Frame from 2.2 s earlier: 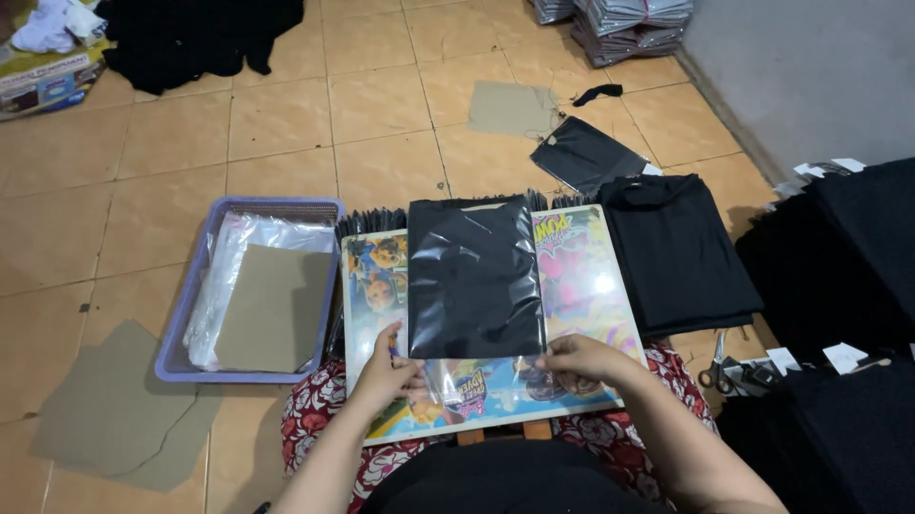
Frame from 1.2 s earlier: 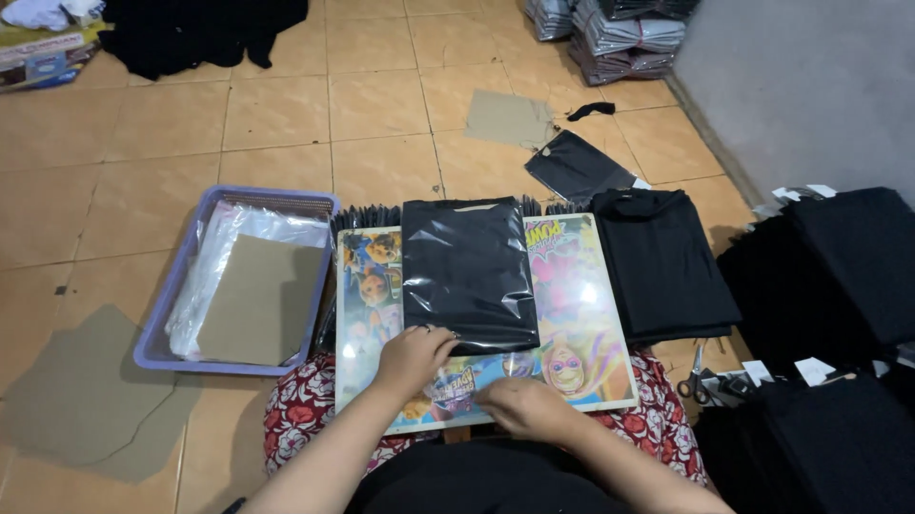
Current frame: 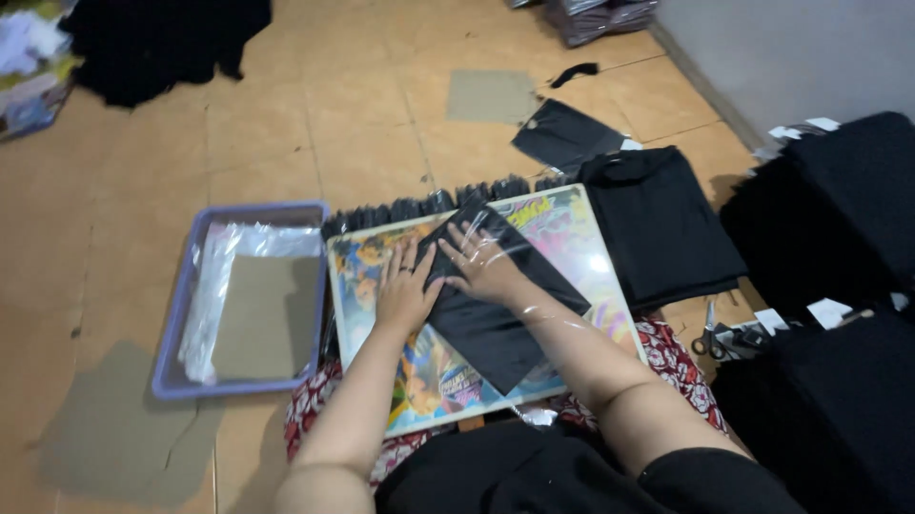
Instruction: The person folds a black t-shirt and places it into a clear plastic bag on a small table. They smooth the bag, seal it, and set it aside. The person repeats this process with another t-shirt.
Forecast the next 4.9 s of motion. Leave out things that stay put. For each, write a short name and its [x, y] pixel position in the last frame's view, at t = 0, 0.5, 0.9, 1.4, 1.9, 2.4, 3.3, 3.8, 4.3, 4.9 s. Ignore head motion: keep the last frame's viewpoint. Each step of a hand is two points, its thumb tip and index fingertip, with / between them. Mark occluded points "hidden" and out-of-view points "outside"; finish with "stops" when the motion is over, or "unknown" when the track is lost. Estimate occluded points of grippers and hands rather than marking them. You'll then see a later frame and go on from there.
black t-shirt in clear plastic bag: [493, 296] [492, 299] [494, 298] [510, 301] [517, 300] [517, 303] [474, 256] [469, 259] [466, 260] [461, 264]
left hand: [442, 276]/[433, 245] [441, 277]/[428, 246] [440, 276]/[430, 244] [440, 261]/[441, 257] [480, 256]/[484, 224] [487, 268]/[483, 228] [487, 278]/[500, 243] [446, 353]/[436, 354] [430, 354]/[427, 360] [426, 331]/[430, 319]
right hand: [448, 283]/[439, 243] [463, 276]/[473, 226] [549, 353]/[546, 303] [461, 287]/[459, 244] [462, 294]/[461, 258] [547, 312]/[539, 266] [571, 335]/[566, 322] [550, 305]/[553, 310] [548, 328]/[550, 335] [538, 361]/[540, 355]

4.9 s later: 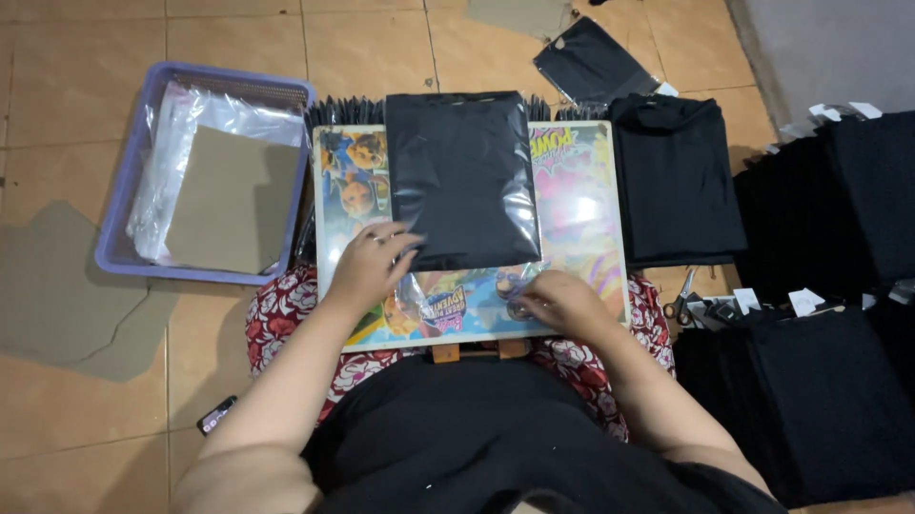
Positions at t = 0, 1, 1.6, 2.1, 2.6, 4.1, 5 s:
left hand: [413, 251]/[418, 238] [472, 275]/[491, 246] [413, 298]/[422, 294] [417, 302]/[413, 303] [405, 306]/[415, 298] [381, 266]/[387, 266] [383, 295]/[387, 289]
right hand: [521, 300]/[524, 295] [570, 359]/[572, 362] [691, 323]/[707, 329] [538, 276]/[527, 269] [541, 279]/[539, 267] [500, 322]/[520, 294] [524, 292]/[521, 294]

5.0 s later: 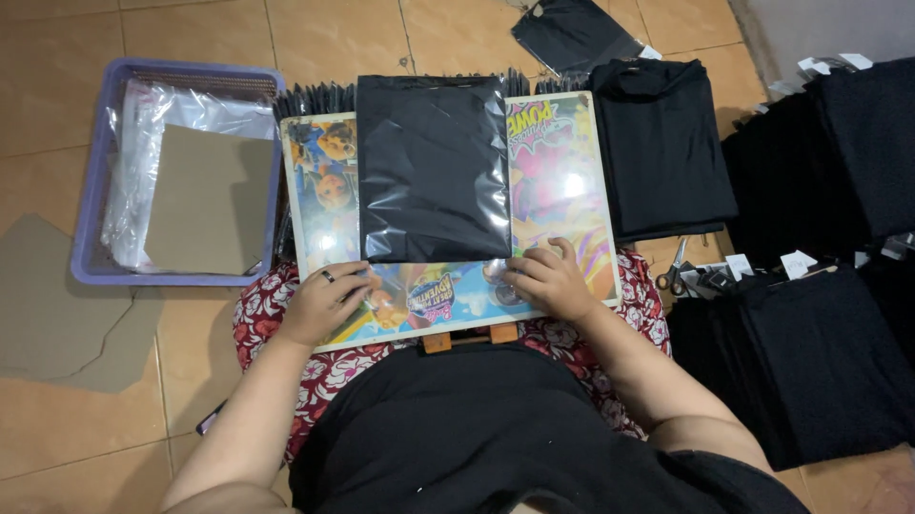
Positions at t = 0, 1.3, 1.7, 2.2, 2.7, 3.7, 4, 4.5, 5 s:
black t-shirt in clear plastic bag: [433, 171] [434, 169] [433, 167] [431, 169] [432, 173] [436, 201] [437, 201] [445, 194] [452, 184]
left hand: [367, 286]/[370, 280] [371, 243]/[369, 253] [374, 240]/[364, 250] [364, 246]/[339, 208] [435, 227]/[414, 181] [432, 185]/[418, 142] [434, 184]/[419, 142] [385, 187]/[352, 168] [491, 234]/[492, 190]
right hand: [510, 274]/[507, 276] [518, 227]/[518, 234] [517, 223]/[519, 232] [526, 225]/[524, 210] [444, 227]/[448, 180] [433, 193]/[423, 156] [435, 192]/[425, 154] [455, 275]/[444, 249] [537, 223]/[514, 219]

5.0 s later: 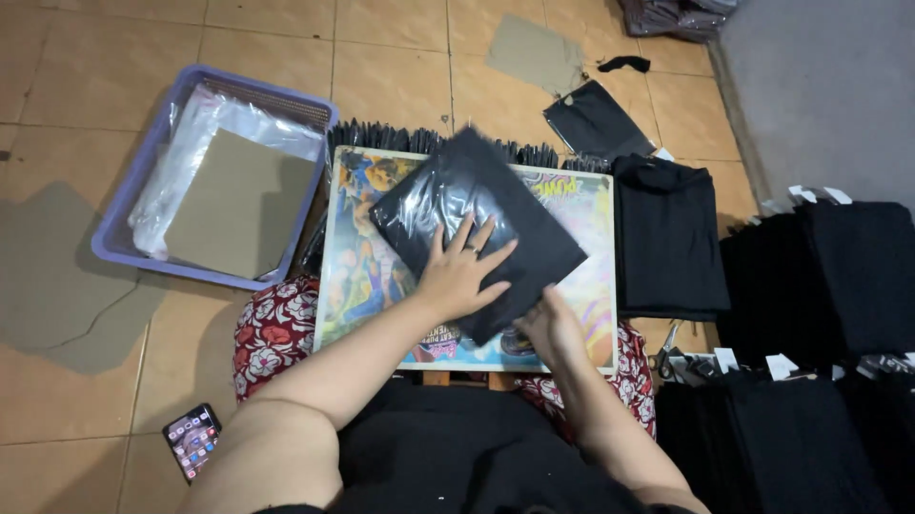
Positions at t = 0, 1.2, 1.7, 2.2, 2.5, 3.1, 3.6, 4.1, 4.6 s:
black t-shirt in clear plastic bag: [478, 233] [473, 255] [480, 253] [479, 254] [478, 254] [410, 232] [446, 191] [512, 101] [512, 101]
left hand: [507, 284]/[515, 245] [476, 261]/[468, 201] [479, 266]/[427, 208] [478, 266]/[425, 205] [449, 260]/[393, 220] [402, 251]/[406, 227] [375, 264]/[366, 222] [335, 262]/[329, 238] [262, 263]/[254, 262]
right hand: [548, 283]/[526, 275] [471, 244]/[474, 205] [439, 231]/[446, 171] [435, 232]/[441, 172] [538, 228]/[560, 194] [484, 294]/[470, 250] [485, 210]/[495, 182] [486, 190]/[476, 185] [493, 205]/[483, 203]

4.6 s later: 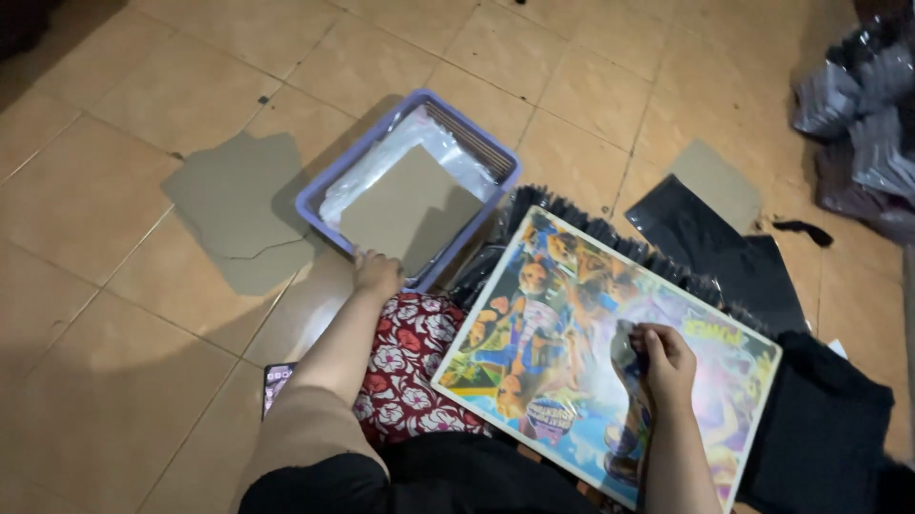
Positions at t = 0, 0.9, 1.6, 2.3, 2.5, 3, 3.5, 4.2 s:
brown cardboard sheet: [409, 208] [423, 205] [436, 197] [443, 156] [433, 194] [426, 210] stops
left hand: [405, 274]/[397, 269] [393, 229]/[360, 230] [400, 210]/[376, 204] [403, 196]/[383, 192] [390, 212]/[363, 203] [359, 216]/[336, 196] [341, 211]/[348, 205] [367, 208]/[348, 206]
right hand: [651, 332]/[641, 326] [645, 329]/[634, 325] [646, 334]/[636, 328] [601, 364]/[594, 351] [603, 362]/[597, 355] [615, 371]/[606, 361] stops

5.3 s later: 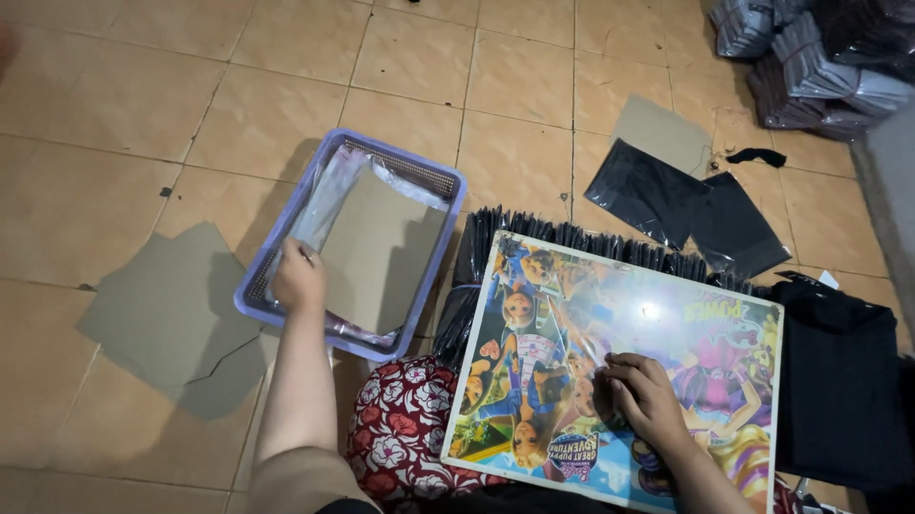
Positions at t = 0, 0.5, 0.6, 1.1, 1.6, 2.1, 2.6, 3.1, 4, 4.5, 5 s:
empty clear plastic bag: [343, 236] [336, 236] [336, 237] [447, 296] [559, 317] [563, 331] [544, 322] [534, 311] [549, 335] [549, 334] [562, 342]
folded black t-shirt: [838, 378] [838, 378] [838, 378] [838, 378] [838, 378] [838, 378] [838, 378] [838, 378] [838, 378] [838, 381] outside
left hand: [304, 250]/[301, 251] [286, 259]/[286, 253] [282, 251]/[285, 247] [385, 253]/[408, 223] [444, 258]/[451, 239] [530, 390]/[544, 376] [547, 381]/[557, 345] [574, 393]/[570, 365] [589, 403]/[576, 361] [600, 429]/[592, 379] [616, 422]/[614, 388]
right hand: [615, 382]/[604, 371] [613, 381]/[602, 367] [613, 381]/[602, 368] [609, 375]/[605, 361] [683, 327]/[698, 291] [674, 323]/[675, 315] [673, 359]/[674, 350] [624, 383]/[636, 366] [843, 474]/[848, 469] [868, 430]/[868, 444] outside

